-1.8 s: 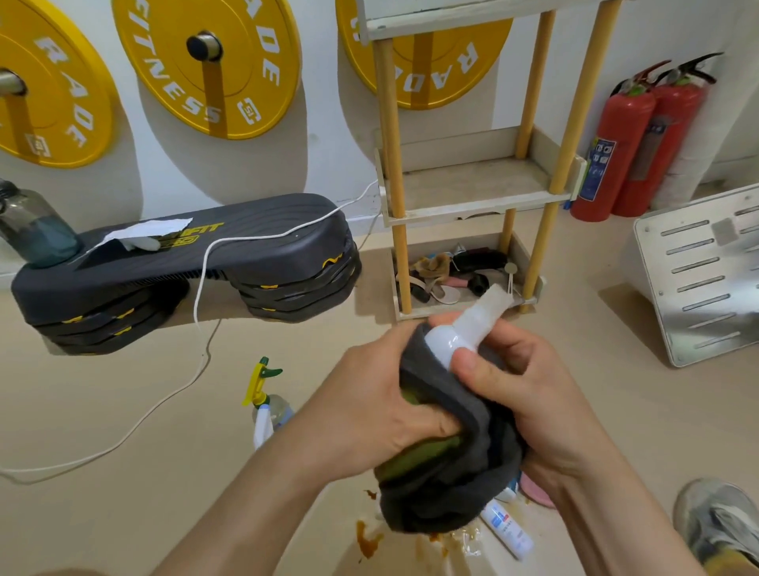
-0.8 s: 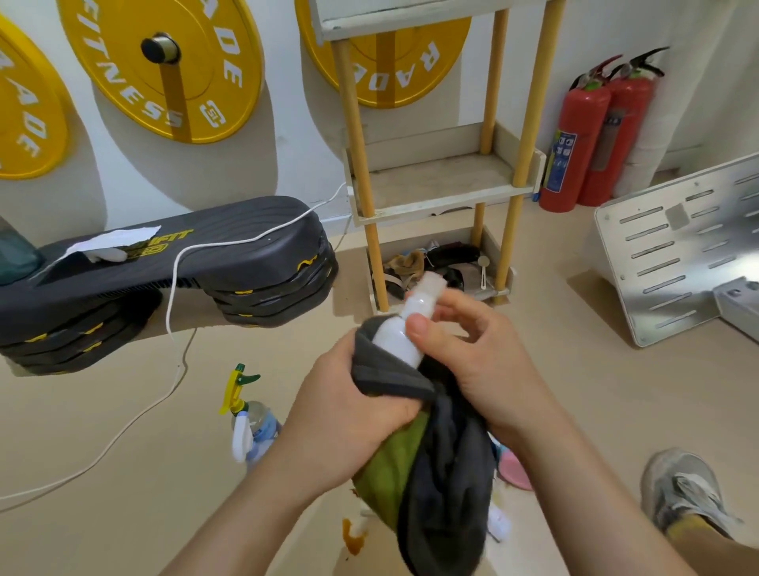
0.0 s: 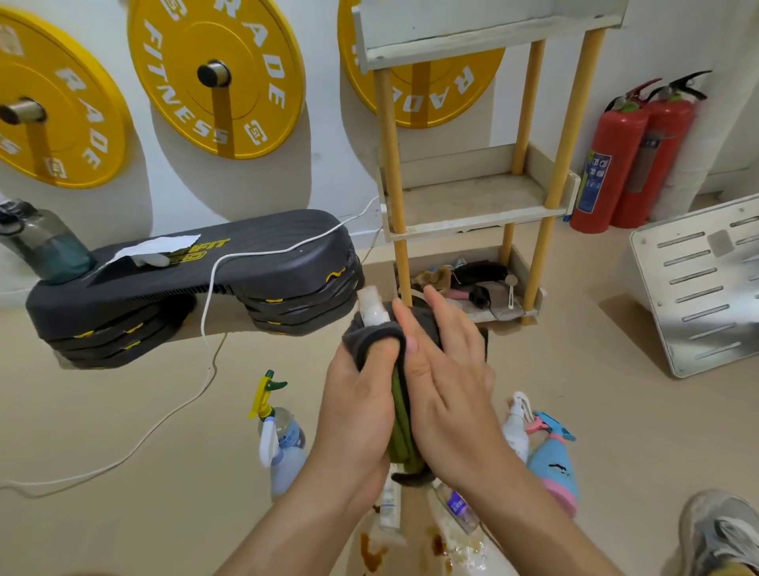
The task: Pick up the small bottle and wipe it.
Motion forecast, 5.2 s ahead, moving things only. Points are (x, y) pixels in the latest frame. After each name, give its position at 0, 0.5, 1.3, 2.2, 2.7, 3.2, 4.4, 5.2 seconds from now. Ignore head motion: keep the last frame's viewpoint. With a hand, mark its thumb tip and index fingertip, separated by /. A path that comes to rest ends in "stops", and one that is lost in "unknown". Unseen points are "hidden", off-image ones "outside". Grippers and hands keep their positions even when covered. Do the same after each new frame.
small white spray bottle: (385, 344) (372, 331) (473, 245) (387, 331) (424, 303) (409, 284) (353, 281) (359, 299)
gray and green cloth: (403, 392) (381, 429) (388, 414) (355, 412) (397, 418) (390, 368) (397, 415) (395, 444)
left hand: (396, 337)/(412, 319) (342, 289)/(355, 282) (381, 309)/(352, 355) (344, 269)/(347, 295) (339, 271)/(329, 297) (363, 300)/(400, 272) (348, 248)/(378, 282) (416, 319)/(399, 299)
right hand: (412, 343)/(381, 298) (355, 325)/(370, 325) (453, 290)/(466, 261) (345, 359)/(361, 339) (398, 349)/(393, 329) (391, 273)/(403, 289) (368, 291)/(359, 289) (358, 361)/(379, 321)

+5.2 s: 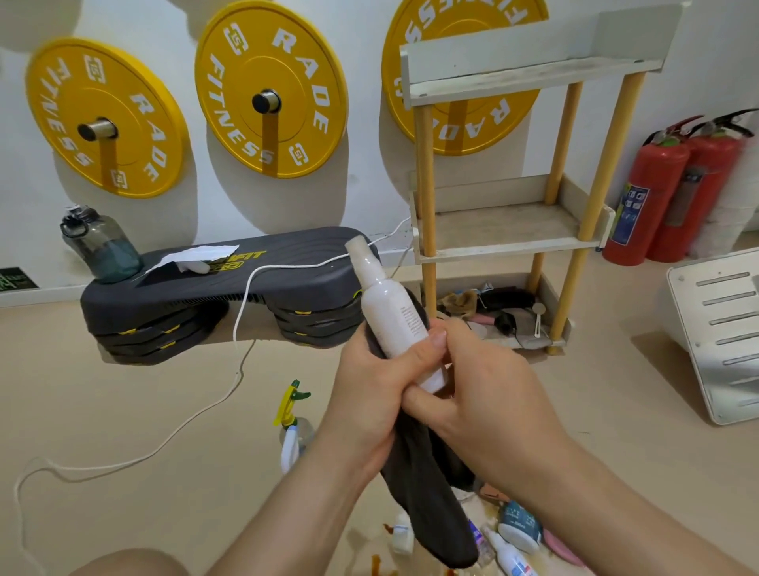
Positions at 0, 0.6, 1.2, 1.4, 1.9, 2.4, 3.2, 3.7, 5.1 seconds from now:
small white spray bottle: (397, 323) (394, 321) (453, 338) (468, 345) (461, 314) (518, 308) (486, 320) (423, 283) (419, 317)
gray and green cloth: (425, 463) (426, 448) (469, 395) (503, 428) (464, 483) (479, 396) (460, 389) (410, 453) (472, 441)
left hand: (451, 346)/(434, 326) (428, 325)/(428, 323) (436, 327)/(476, 342) (457, 327)/(496, 330) (453, 321)/(467, 289) (449, 323)/(483, 348) (460, 326)/(460, 326) (388, 276)/(399, 262) (398, 304)/(434, 306)
right hand: (393, 381)/(415, 345) (401, 347)/(395, 350) (461, 257)/(470, 212) (496, 231)/(464, 234) (470, 274)/(431, 292) (494, 284)/(440, 253) (462, 302)/(450, 262) (401, 299)/(384, 283) (429, 381)/(400, 370)

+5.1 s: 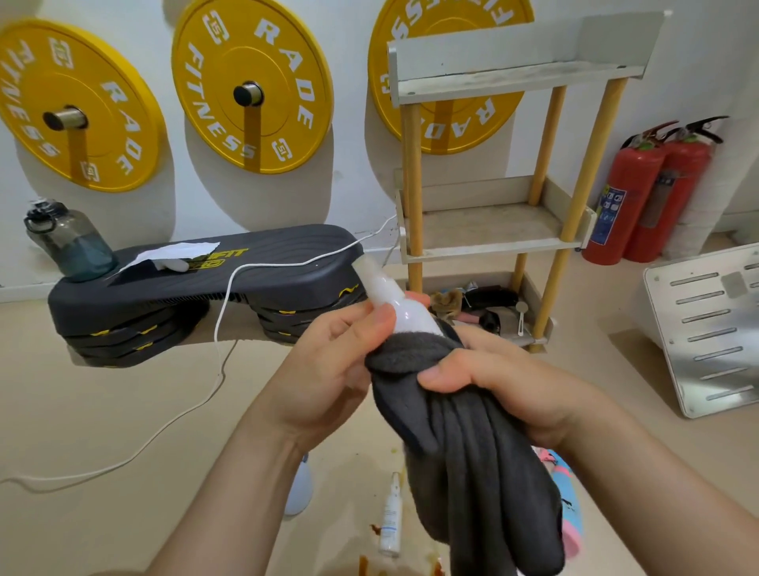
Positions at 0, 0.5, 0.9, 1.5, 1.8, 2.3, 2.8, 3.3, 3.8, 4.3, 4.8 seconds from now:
small white spray bottle: (413, 323) (411, 354) (392, 366) (410, 369) (418, 371) (405, 358) (415, 310) (444, 335) (440, 354) (403, 318) (376, 294)
gray and green cloth: (468, 451) (457, 452) (448, 484) (484, 490) (478, 468) (459, 495) (432, 449) (448, 365) (444, 406) (427, 396) (403, 412)
left hand: (391, 310)/(427, 311) (408, 318)/(400, 322) (387, 277)/(337, 355) (376, 313)/(379, 323) (378, 337)/(392, 332) (385, 308)/(380, 314) (397, 295)/(379, 278) (420, 314)/(450, 316) (411, 304)/(432, 319) (438, 306)/(394, 313) (365, 283)/(399, 281)
right hand: (424, 390)/(393, 378) (403, 421)/(391, 374) (378, 413)/(390, 356) (430, 437)/(416, 389) (427, 434)/(405, 362) (385, 411)/(390, 322) (404, 327)/(400, 298) (448, 205)/(486, 189) (459, 249)/(450, 219) (424, 282)/(397, 290) (363, 315)/(374, 248)

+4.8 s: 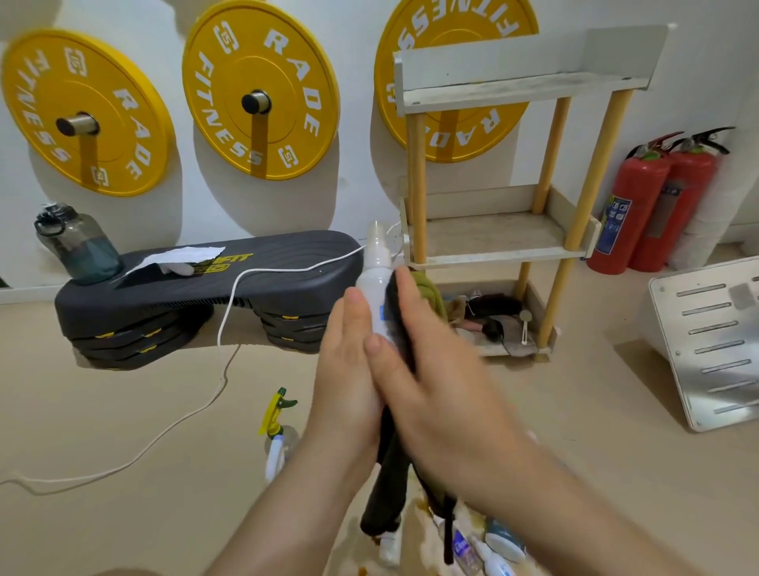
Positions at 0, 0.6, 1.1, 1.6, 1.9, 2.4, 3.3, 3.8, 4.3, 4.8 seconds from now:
small white spray bottle: (378, 303) (451, 353) (500, 332) (444, 298) (416, 319) (453, 312) (459, 356) (451, 322) (446, 354) (419, 402)
gray and green cloth: (403, 422) (440, 462) (473, 485) (434, 417) (385, 478) (443, 421) (443, 427) (409, 493) (437, 518) (373, 440)
left hand: (368, 291)/(401, 289) (426, 336)/(449, 332) (422, 368)/(447, 357) (467, 352)/(417, 279) (385, 299)/(389, 336) (431, 324)/(435, 344) (442, 358)/(451, 299) (420, 327)/(450, 350) (434, 341)/(461, 357) (381, 320)/(372, 373)
right hand: (365, 323)/(377, 257) (406, 308)/(404, 317) (444, 337)/(448, 324) (438, 297)/(403, 298) (393, 331)/(370, 339) (428, 293)/(414, 305) (451, 279)/(415, 332) (441, 296)/(445, 340) (421, 328)/(437, 339) (371, 399)/(412, 370)

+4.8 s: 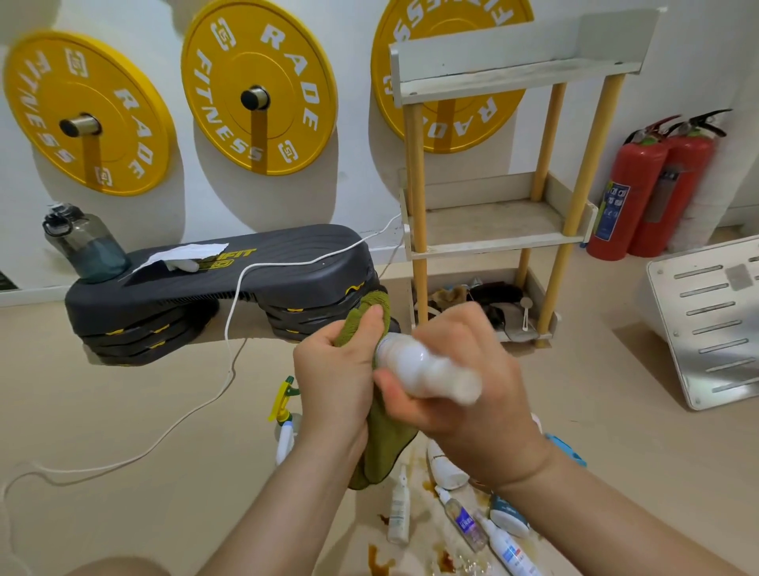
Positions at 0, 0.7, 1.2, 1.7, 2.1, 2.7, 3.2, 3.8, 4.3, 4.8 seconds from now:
small white spray bottle: (421, 368) (460, 352) (355, 299) (321, 299) (369, 301) (394, 309) (449, 321) (509, 250) (414, 313) (389, 319)
gray and green cloth: (379, 410) (439, 480) (406, 423) (371, 411) (398, 410) (409, 481) (433, 472) (449, 386) (354, 363) (415, 458)
left hand: (384, 299)/(377, 349) (437, 322)/(481, 358) (394, 327)/(397, 308) (346, 304)/(340, 293) (377, 290)/(382, 283) (410, 323)/(404, 296) (436, 334)/(434, 298) (417, 354)/(410, 355) (329, 245)/(395, 243) (361, 288)/(394, 300)
right hand: (377, 367)/(414, 340) (442, 291)/(422, 293) (417, 386)/(409, 389) (454, 391)/(450, 401) (402, 307)/(368, 300) (377, 338)/(397, 293) (430, 318)/(417, 317) (488, 220)/(464, 238) (388, 314)/(393, 316) (391, 317)/(372, 278)

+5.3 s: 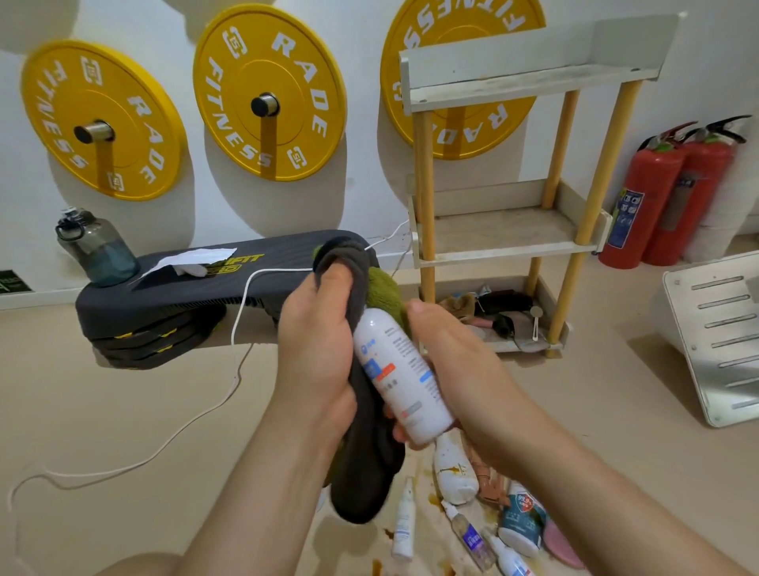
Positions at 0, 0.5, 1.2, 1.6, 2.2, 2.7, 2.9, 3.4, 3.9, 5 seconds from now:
small white spray bottle: (397, 368) (360, 338) (421, 349) (449, 306) (426, 354) (412, 354) (397, 326) (432, 370) (453, 365) (394, 381)
gray and green cloth: (362, 398) (351, 409) (387, 463) (457, 428) (419, 493) (433, 487) (425, 427) (452, 446) (473, 414) (431, 528)
left hand: (345, 259)/(364, 275) (298, 267)/(328, 261) (380, 313)/(394, 356) (455, 356)/(447, 309) (387, 303)/(415, 310) (387, 326)/(383, 319) (403, 317)/(406, 334) (422, 355)/(437, 391) (450, 369)/(453, 365) (416, 393)/(399, 356)
right hand: (409, 297)/(386, 315) (359, 345)/(359, 313) (391, 304)/(383, 315) (470, 279)/(393, 308) (450, 290)/(385, 312) (404, 296)/(402, 341) (414, 297)/(395, 305) (443, 276)/(423, 258) (477, 258)/(453, 249) (393, 356)/(359, 396)

